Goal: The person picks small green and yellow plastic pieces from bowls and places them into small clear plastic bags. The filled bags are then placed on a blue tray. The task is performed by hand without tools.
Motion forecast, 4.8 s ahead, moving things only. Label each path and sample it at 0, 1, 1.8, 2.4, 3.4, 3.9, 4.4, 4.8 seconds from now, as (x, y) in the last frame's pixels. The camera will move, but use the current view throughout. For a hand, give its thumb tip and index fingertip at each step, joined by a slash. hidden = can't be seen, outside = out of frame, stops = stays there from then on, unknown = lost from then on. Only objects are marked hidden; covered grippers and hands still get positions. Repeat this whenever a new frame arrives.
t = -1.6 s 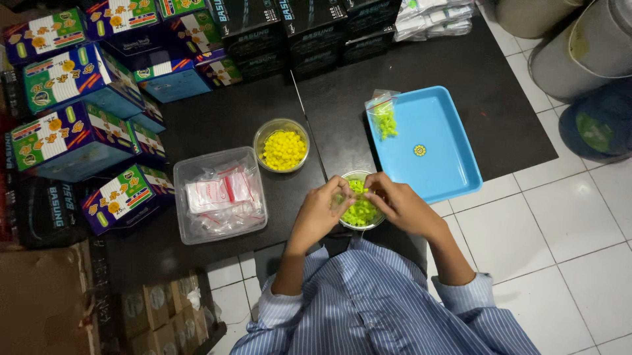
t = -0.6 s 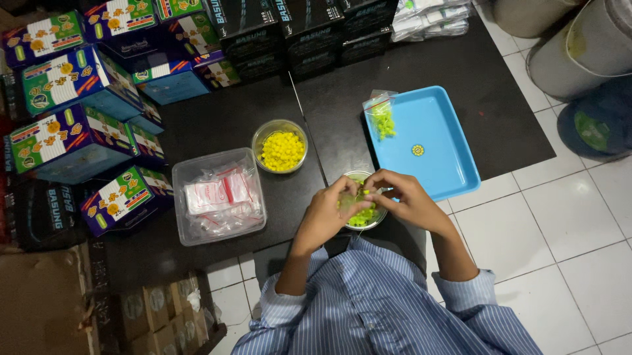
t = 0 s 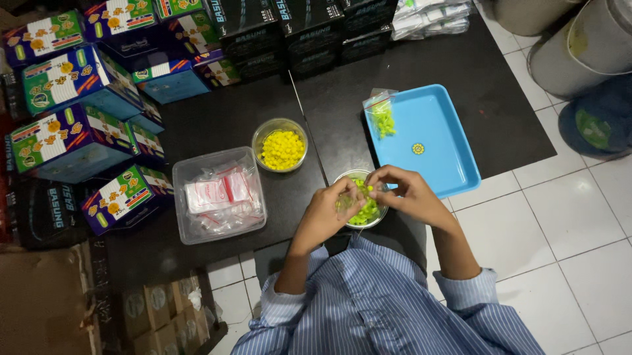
small green plastic piece: (370, 188) (367, 197) (380, 187) (390, 180) (378, 195) (372, 202) hidden hidden
left hand: (363, 205)/(355, 198) (359, 194)/(344, 190) (362, 207)/(353, 195) (367, 198)/(350, 198) (370, 208)/(362, 196) (377, 213)/(362, 198) (370, 208)/(362, 198) (373, 216)/(366, 197)
right hand: (370, 194)/(367, 183) (364, 203)/(365, 193) (378, 196)/(379, 184) (387, 185)/(391, 176) (362, 205)/(364, 207) (363, 219)/(365, 218) (373, 228)/(359, 212) (371, 222)/(368, 215)

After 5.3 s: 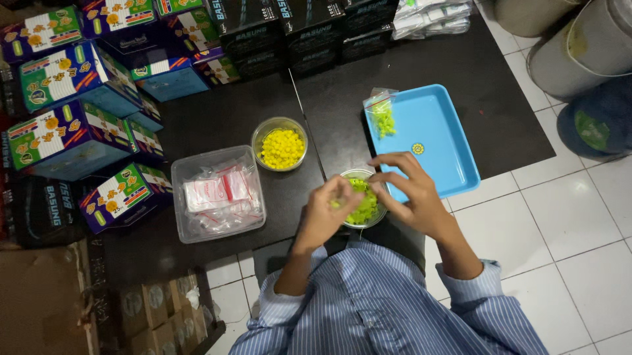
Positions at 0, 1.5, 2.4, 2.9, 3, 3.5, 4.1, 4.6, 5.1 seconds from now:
small clear zip bag with green pieces: (338, 202) (337, 201) (332, 200) (324, 203) (325, 202) (329, 202) (330, 202) (332, 202) (337, 199)
small green plastic piece: hidden hidden hidden hidden hidden hidden hidden (362, 195) (377, 185)
left hand: (364, 198)/(353, 198) (358, 201)/(339, 200) (354, 200)/(337, 198) (351, 195)/(329, 190) (351, 194)/(329, 188) (355, 190)/(331, 187) (353, 185)/(333, 187) (353, 187)/(333, 190) (370, 196)/(346, 201)
right hand: (371, 190)/(368, 185) (361, 206)/(361, 182) (373, 200)/(376, 192) (362, 202)/(362, 187) (359, 209)/(362, 193) (353, 199)/(355, 191) (358, 193)/(355, 193) (359, 201)/(361, 194) (379, 189)/(376, 184)

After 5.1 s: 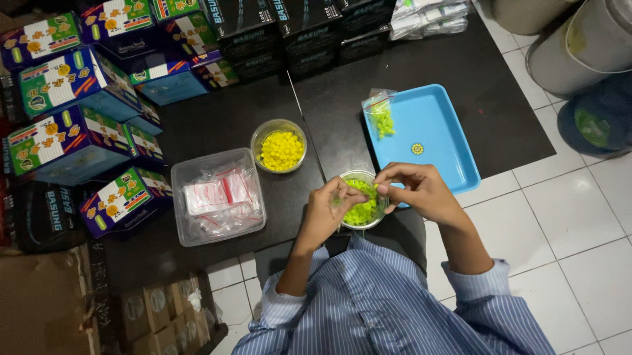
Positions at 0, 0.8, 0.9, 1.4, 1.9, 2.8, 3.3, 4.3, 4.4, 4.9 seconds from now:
small clear zip bag with green pieces: (337, 201) (345, 203) (348, 205) (352, 206) (355, 206) (359, 207) (360, 207) (327, 201) stops
small green plastic piece: (376, 186) (372, 205) (357, 206) hidden hidden hidden hidden hidden hidden hidden
left hand: (369, 198)/(346, 203) (370, 199)/(349, 203) (372, 202)/(352, 201) (361, 209)/(359, 197) (366, 207)/(361, 196) (366, 204)/(366, 200) (365, 204)/(366, 200) (348, 189)/(344, 193) (339, 189)/(340, 192) (344, 191)/(333, 204)
right hand: (379, 190)/(376, 186) (374, 210)/(369, 202) (361, 213)/(353, 205) (356, 205)/(358, 207) (356, 225)/(353, 205) (369, 198)/(368, 196) (372, 206)/(371, 210) (378, 189)/(374, 187) (371, 200)/(367, 198) (364, 205)/(358, 197)

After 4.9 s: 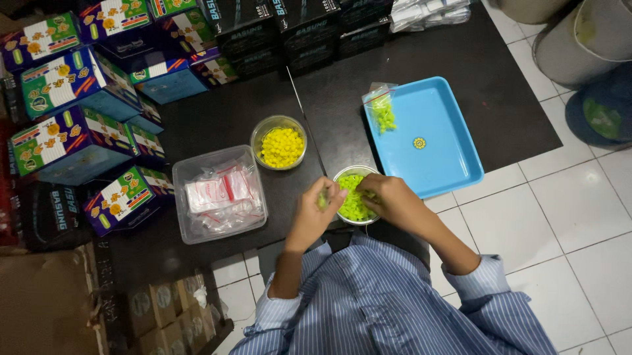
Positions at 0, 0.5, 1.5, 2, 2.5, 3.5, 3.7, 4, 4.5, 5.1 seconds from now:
small clear zip bag with green pieces: (325, 200) (343, 199) (351, 201) (353, 207) (362, 208) (361, 209) (363, 210) (366, 212) stops
small green plastic piece: hidden (373, 191) (388, 181) (373, 204) hidden hidden hidden hidden hidden hidden
left hand: (345, 189)/(334, 202) (362, 200)/(347, 197) (373, 207)/(359, 195) (379, 212)/(363, 198) (378, 210)/(369, 194) (371, 208)/(371, 195) (370, 212)/(373, 196) (373, 216)/(376, 192) (377, 214)/(371, 178) (389, 225)/(379, 165)
right hand: (366, 202)/(359, 194) (365, 199)/(359, 189) (386, 186)/(398, 179) (373, 208)/(384, 197) (365, 214)/(368, 206) (373, 218)/(366, 218) (374, 212)/(373, 211) (386, 220)/(373, 209) (373, 232)/(354, 208) (379, 223)/(374, 202)

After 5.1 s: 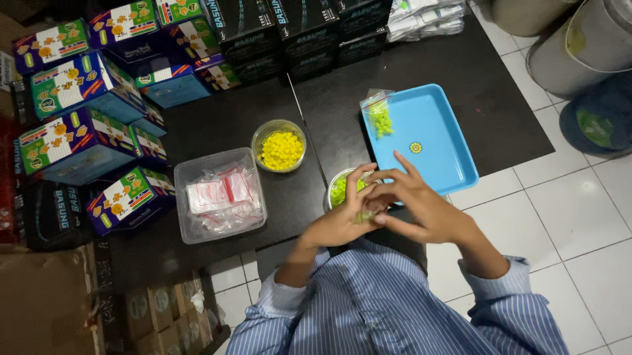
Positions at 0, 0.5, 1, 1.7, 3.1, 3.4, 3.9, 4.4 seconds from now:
small clear zip bag with green pieces: (366, 210) (381, 201) (386, 197) (384, 194) (409, 181) (418, 130) (405, 73) (403, 71)
left hand: (384, 223)/(374, 165) (368, 189)/(388, 183) (364, 187)/(384, 181) (361, 185)/(385, 176) (383, 193)/(383, 194) (393, 144)/(394, 144) (376, 95)/(379, 73) (378, 100)/(377, 95)
right hand: (374, 220)/(369, 200) (381, 197)/(376, 182) (404, 181)/(390, 177) (385, 196)/(391, 185) (410, 183)/(412, 194) (413, 138)/(417, 138) (396, 96)/(398, 91) (393, 98)/(395, 88)

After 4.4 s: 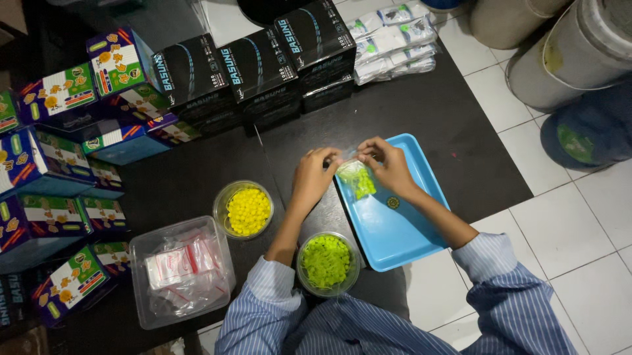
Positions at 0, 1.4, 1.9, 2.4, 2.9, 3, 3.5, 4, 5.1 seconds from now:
small clear zip bag with green pieces: (351, 170) (343, 189) (401, 348) stops
small empty clear zip bag: hidden hidden hidden hidden (263, 257) (266, 262) (288, 278) (310, 274) (304, 272)
left hand: (341, 162)/(341, 155) (354, 187)/(338, 143) (277, 282)/(285, 261) (286, 265)/(288, 252) (267, 252)/(270, 247) (266, 257)/(268, 253) (283, 268)/(292, 259) (310, 289)/(305, 288) (306, 272)/(308, 272)
right hand: (357, 157)/(359, 146) (368, 197)/(365, 175) (397, 270)/(394, 260) (359, 299)/(358, 293) (323, 297)/(318, 290) (317, 293)/(314, 285) (299, 281)/(300, 275) (323, 267)/(329, 266) (313, 272)/(313, 264)

